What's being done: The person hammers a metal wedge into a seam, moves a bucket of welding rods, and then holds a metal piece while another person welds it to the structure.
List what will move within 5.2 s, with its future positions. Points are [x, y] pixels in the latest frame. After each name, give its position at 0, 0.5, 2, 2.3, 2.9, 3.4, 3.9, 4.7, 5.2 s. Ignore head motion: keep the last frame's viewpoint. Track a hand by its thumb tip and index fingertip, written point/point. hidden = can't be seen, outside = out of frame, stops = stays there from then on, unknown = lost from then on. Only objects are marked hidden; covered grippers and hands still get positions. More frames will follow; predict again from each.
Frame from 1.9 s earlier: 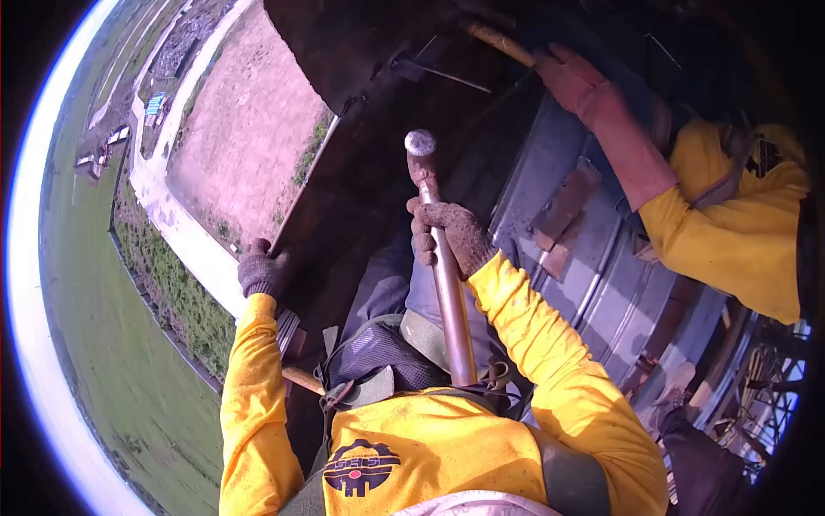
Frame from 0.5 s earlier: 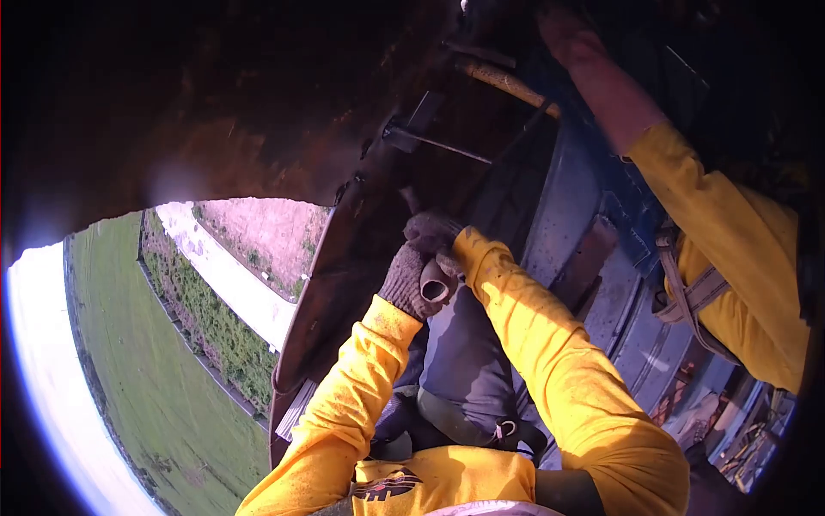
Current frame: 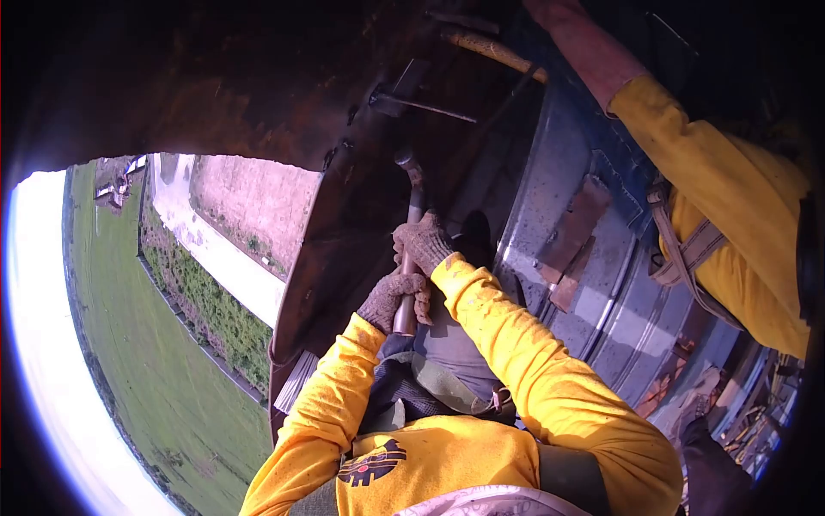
ball-peen hammer with steel pipe handle: [414, 226] [390, 137] [410, 225] [409, 227] [355, 292] [331, 356] [290, 370] [405, 273] [418, 236]
left hand: [418, 281]/[424, 281] [423, 233]/[390, 210] [423, 239]/[427, 234] [431, 247]/[431, 239] [367, 358]/[352, 337] [349, 389]/[330, 369] [324, 391]/[311, 378] [415, 334]/[410, 311] [428, 248]/[431, 248]
right hand: [394, 232]/[409, 223] [355, 172]/[387, 148] [393, 220]/[400, 219] [388, 210]/[393, 214] [337, 317]/[353, 293] [410, 394]/[407, 361] [517, 360]/[527, 342] [392, 224]/[391, 230] [404, 202]/[409, 197]

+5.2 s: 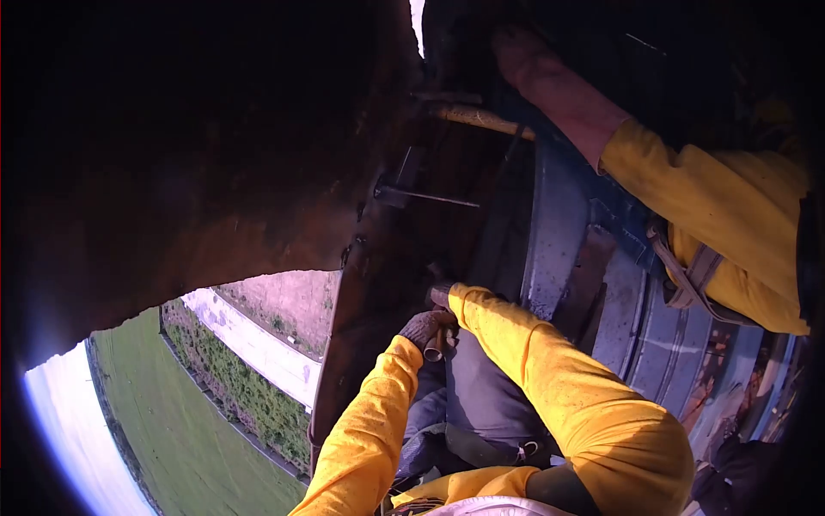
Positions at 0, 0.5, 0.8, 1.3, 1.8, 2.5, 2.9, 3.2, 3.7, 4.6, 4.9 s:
ball-peen hammer with steel pipe handle: [437, 310] [429, 274] [435, 296] [431, 283] [426, 271] [396, 241] [389, 247] [412, 301] [426, 268] [435, 294] [432, 286]
left hand: [448, 321]/[451, 321] [457, 315]/[455, 304] [454, 303]/[455, 306] [450, 317]/[442, 303] [451, 327]/[446, 306] [424, 308]/[412, 293] [441, 317]/[428, 302] [441, 361]/[440, 359] [452, 327]/[438, 318] [457, 335]/[451, 317] [457, 329]/[446, 319]
right hand: [419, 278]/[423, 272] [418, 278]/[417, 275] [417, 286]/[414, 283] [420, 278]/[420, 285] [417, 289]/[421, 294] [365, 265]/[380, 250] [380, 275]/[388, 277] [392, 300]/[393, 300] [413, 274]/[415, 276] [421, 284]/[425, 287] [417, 278]/[421, 281]

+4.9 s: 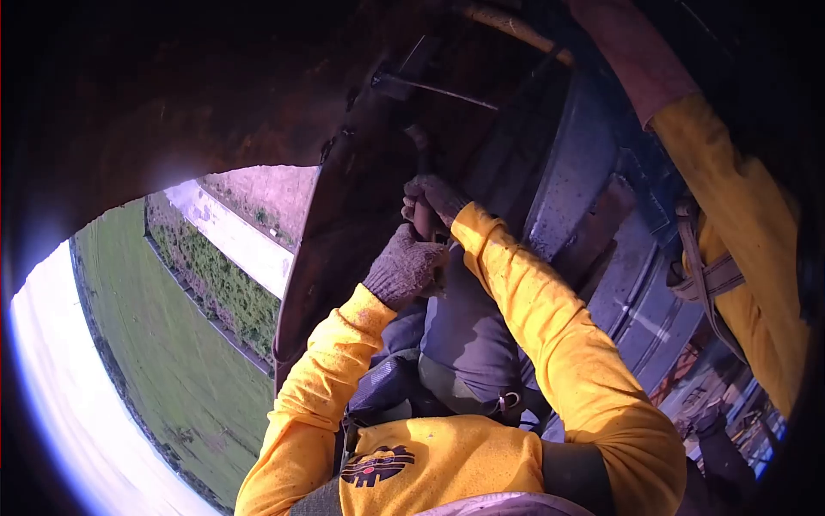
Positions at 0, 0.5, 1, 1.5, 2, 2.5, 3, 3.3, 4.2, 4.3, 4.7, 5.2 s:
ball-peen hammer with steel pipe handle: [423, 200] [425, 138] [335, 125] [342, 217] [240, 271] [257, 256] [271, 250] [272, 251] [275, 393] [286, 393] [321, 405] [354, 366]
metal plate with rod handle: [410, 80] [410, 80] [410, 80] [410, 80] [406, 74] [403, 73] [388, 78] [389, 84] [596, 384] [596, 401] [598, 384] [594, 380]
left hand: [445, 257]/[433, 242] [435, 277]/[410, 231] [413, 223]/[387, 203] [381, 291]/[372, 280] [300, 319]/[292, 320] [302, 311]/[291, 306] [296, 309]/[285, 299] [293, 305]/[283, 296] [297, 386]/[274, 371] [311, 392]/[281, 373] [344, 402]/[319, 374] [366, 369]/[358, 360]
right hand: [407, 188]/[410, 192] [366, 201]/[396, 177] [323, 185]/[343, 162] [393, 191]/[405, 169] [429, 85]/[444, 92] [415, 87]/[430, 90] [386, 72]/[406, 80] [458, 139]/[479, 145] [565, 417]/[580, 395] [564, 432]/[575, 417] [564, 413]/[583, 392] [557, 403]/[569, 396]

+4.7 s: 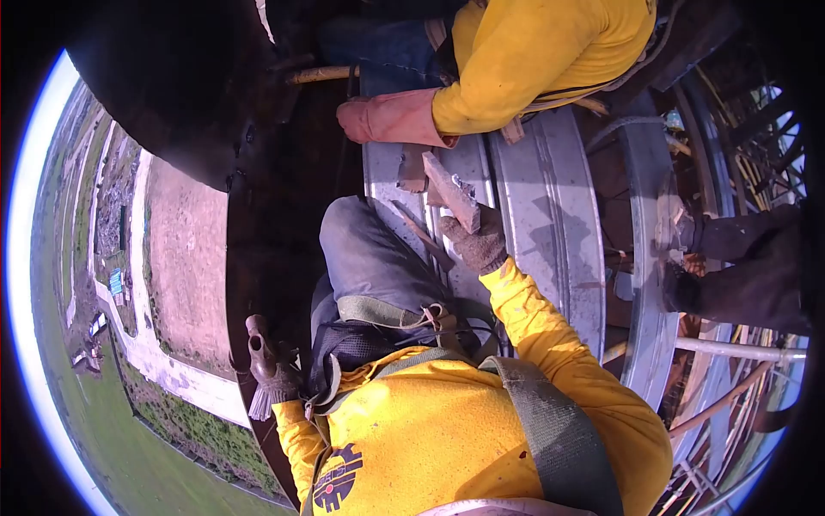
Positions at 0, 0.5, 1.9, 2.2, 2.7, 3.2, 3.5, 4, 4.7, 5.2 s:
ball-peen hammer with steel pipe handle: [262, 351] [293, 333] [301, 326] [308, 323] [307, 329] stops
metal plate with rod handle: [452, 192] [427, 179] [412, 170] stops
left hand: [278, 339]/[254, 318] [304, 330]/[298, 331] [310, 329]/[308, 333] [320, 326]/[319, 331] [320, 333]/[319, 336] stops
right hand: [437, 224]/[444, 205] [410, 208]/[423, 204] [444, 180]/[454, 166] [459, 261]/[470, 260] [447, 240]/[458, 243] stops

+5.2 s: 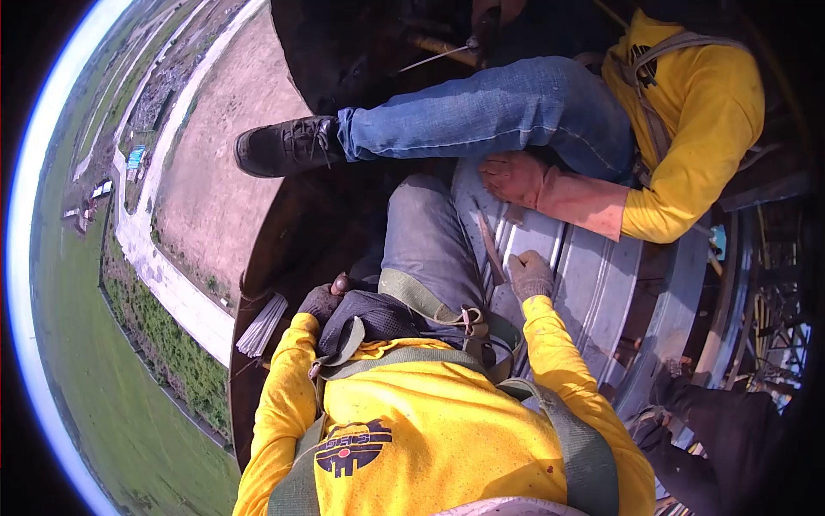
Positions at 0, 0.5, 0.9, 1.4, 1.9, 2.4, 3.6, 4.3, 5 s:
ball-peen hammer with steel pipe handle: [339, 285] [420, 302] [477, 326] [532, 289] [531, 277] [536, 274] stops
left hand: [349, 293]/[342, 294] [402, 356]/[392, 312] [318, 317]/[293, 293] [197, 351]/[193, 359] [243, 385]/[231, 392] [237, 359]/[214, 358] [247, 345]/[241, 339] [243, 331]/[236, 322] [242, 333]/[236, 326]
right hand: [511, 258]/[521, 262] [414, 293]/[417, 268] [482, 341]/[491, 319] [515, 305]/[530, 309] [515, 303]/[534, 290] [513, 295]/[533, 266] [484, 268]/[494, 250] [483, 267]/[496, 244] [484, 268]/[492, 239]

